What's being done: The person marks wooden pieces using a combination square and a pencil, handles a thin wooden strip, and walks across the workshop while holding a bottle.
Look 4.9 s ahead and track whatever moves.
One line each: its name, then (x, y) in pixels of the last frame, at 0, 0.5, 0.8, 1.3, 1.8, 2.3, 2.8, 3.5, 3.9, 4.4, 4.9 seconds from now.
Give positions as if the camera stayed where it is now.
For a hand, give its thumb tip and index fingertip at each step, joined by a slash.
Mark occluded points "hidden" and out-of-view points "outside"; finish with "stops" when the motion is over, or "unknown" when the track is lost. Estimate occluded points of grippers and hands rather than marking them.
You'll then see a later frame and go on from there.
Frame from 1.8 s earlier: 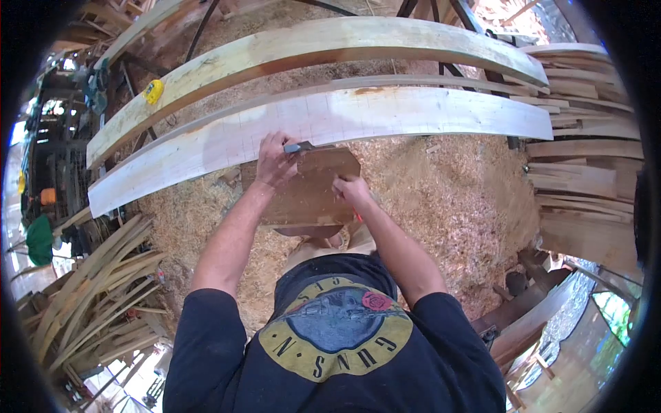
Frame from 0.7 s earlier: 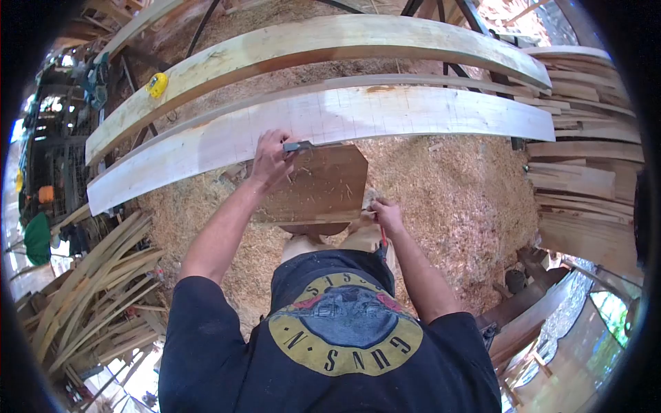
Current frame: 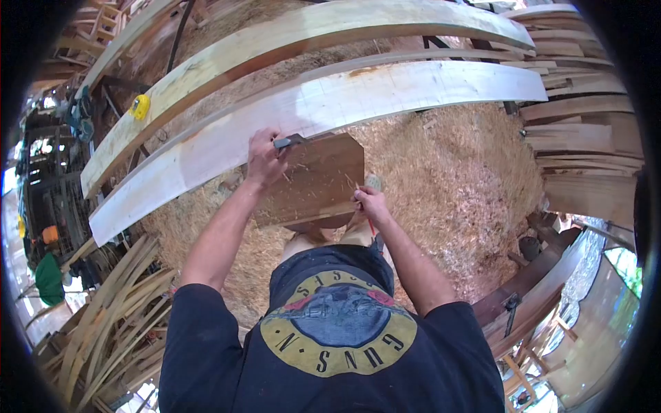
red pencil: (365, 209) (361, 203) (360, 205) (318, 158) (311, 150) (311, 148) (316, 150) (339, 184) (359, 199) (365, 212) (366, 216)
right hand: (356, 191)/(355, 189) (354, 193)/(353, 191) (350, 190)/(349, 188) (317, 161)/(315, 158) (308, 151)/(305, 149) (309, 150)/(306, 147) (309, 150)/(308, 150) (328, 175)/(328, 177) (354, 197)/(351, 198) (354, 201)/(352, 201) (354, 204)/(352, 204)

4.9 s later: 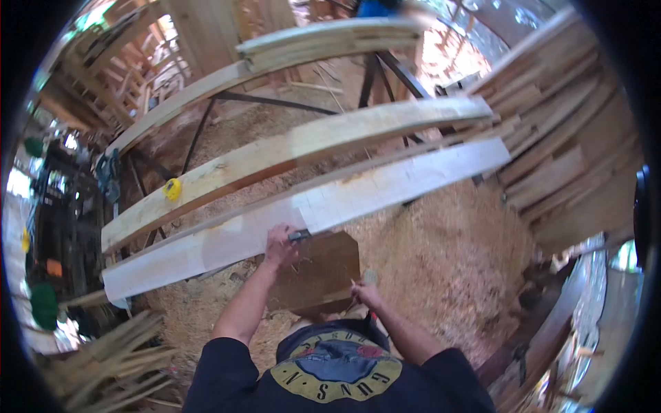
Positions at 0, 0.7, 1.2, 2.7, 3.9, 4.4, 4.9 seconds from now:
metal combination square: (299, 235) (299, 238) (293, 238) (464, 233) (503, 155) (494, 150) (484, 162)
red pencil: (362, 298) (399, 269) hidden hidden hidden hidden hidden
left hand: (301, 241)/(299, 236) (302, 242)/(298, 237) (297, 240)/(286, 229) (464, 236)/(459, 236) (509, 160)/(498, 158) (499, 155)/(492, 157) (490, 164)/(482, 167)
right hand: (352, 289)/(350, 290) (396, 270)/(392, 272) (428, 257)/(426, 260) (480, 282)/(477, 283) (510, 223)/(511, 227) (517, 194)/(517, 197) (517, 201)/(517, 204)

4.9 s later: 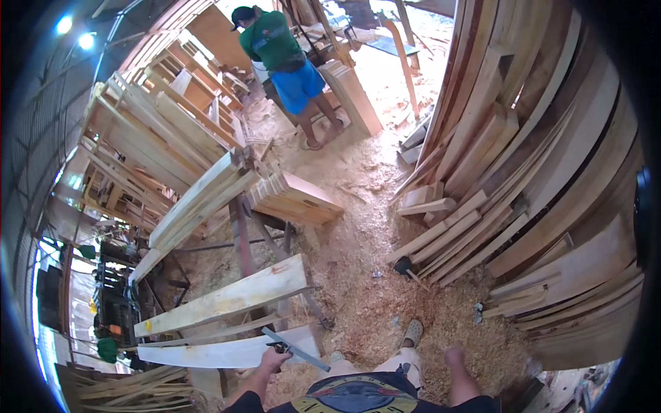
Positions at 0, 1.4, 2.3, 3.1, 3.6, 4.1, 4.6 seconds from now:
metal combination square: (292, 349) (298, 318) (275, 217) (283, 119) (266, 123) (246, 125) (236, 137)
left hand: (291, 355)/(283, 356) (300, 318)/(293, 318) (278, 217)/(273, 222) (286, 117)/(282, 125) (268, 121)/(269, 126) (247, 123)/(246, 129) (233, 137)/(237, 139)
right hand: (443, 353)/(446, 354) (449, 287)/(449, 288) (434, 235)/(439, 236) (381, 121)/(382, 122) (349, 113)/(353, 116) (297, 107)/(302, 107) (249, 119)/(251, 120)

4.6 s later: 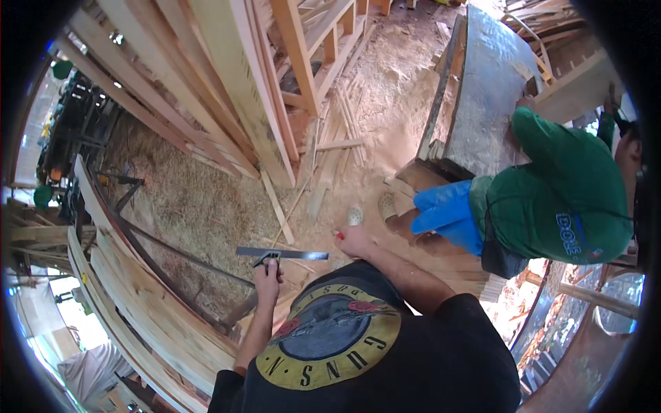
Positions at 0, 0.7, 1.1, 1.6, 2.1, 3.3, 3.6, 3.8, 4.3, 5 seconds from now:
metal combination square: (279, 255) (265, 207) (258, 200) (241, 237) (230, 253) (244, 202) (246, 209) (249, 216) (245, 235) (271, 168)
red pencil: (340, 234) (315, 204) (313, 198) (365, 201) (350, 201) (275, 195) (260, 195) (262, 207) (255, 227) (283, 163)
left hand: (272, 260)/(277, 266) (263, 212)/(268, 221) (251, 204)/(256, 211) (238, 240)/(241, 244) (234, 254)/(227, 253) (251, 204)/(257, 208) (260, 206)/(262, 203) (257, 214)/(254, 213) (251, 235)/(245, 234) (279, 170)/(275, 168)
right hand: (337, 238)/(339, 233) (313, 206)/(312, 200) (308, 203)/(311, 197) (356, 207)/(362, 208) (345, 205)/(352, 210) (271, 187)/(278, 187) (262, 191)/(265, 193) (285, 196)/(288, 193) (363, 217)/(367, 219) (352, 163)/(354, 164)

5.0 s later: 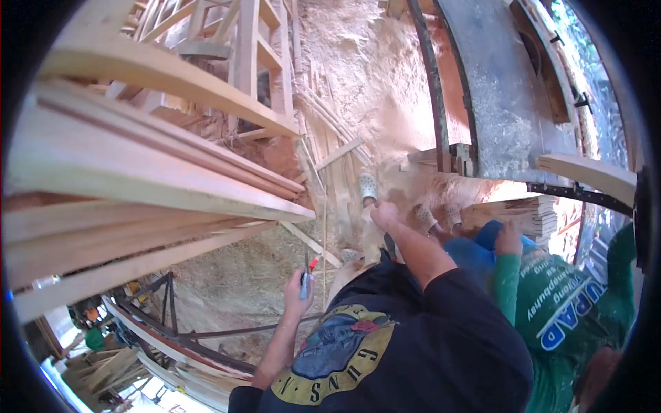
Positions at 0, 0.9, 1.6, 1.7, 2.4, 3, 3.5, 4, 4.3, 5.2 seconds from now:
metal combination square: (305, 279) (386, 214) (383, 202) (383, 202) (388, 193) (385, 194) stops
red pencil: (312, 265) (391, 209) hidden hidden hidden (391, 189) stops
thin wooden strip: (336, 121) (336, 121) (336, 121) (336, 121) (339, 102) (330, 102) (324, 102) (324, 103) (322, 103) (326, 111)
left hand: (313, 278)/(308, 276) (380, 220)/(381, 207) (381, 206)/(380, 194) stops
right hand: (375, 211)/(375, 204) (379, 167)/(380, 166) (363, 151)/(365, 146) (362, 152)/(364, 146) (361, 125)/(363, 123) (341, 118)/(344, 120) (331, 116)/(334, 116) (331, 115)/(334, 117) (330, 116)/(334, 117) (333, 122)/(336, 122)

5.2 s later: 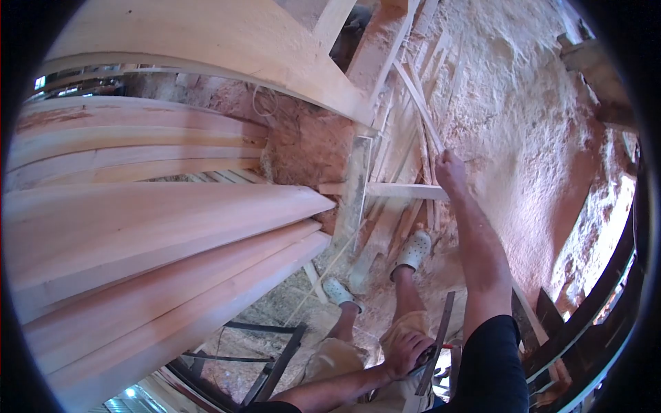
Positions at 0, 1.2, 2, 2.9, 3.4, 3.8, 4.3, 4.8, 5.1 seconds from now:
metal combination square: (434, 347) (424, 366) (421, 368) (411, 376) (424, 359) stops
red pencil: (446, 346) hidden hidden hidden (433, 352) stops
thin wooden strip: (420, 106) (436, 96) (437, 100) (412, 119) (425, 128) (385, 136) (362, 93) (354, 79) (357, 81)
left hand: (424, 354)/(432, 339) (422, 355)/(429, 340) (419, 358)/(427, 342) (418, 360)/(425, 344) (414, 363)/(423, 346) stops
right hand: (438, 155)/(442, 158) (407, 154)/(398, 159) (400, 155)/(391, 160) (381, 154)/(375, 163) (407, 247)/(407, 249) (402, 248)/(405, 245) (379, 117)/(362, 125) (358, 108)/(348, 116) (367, 122)/(360, 125)

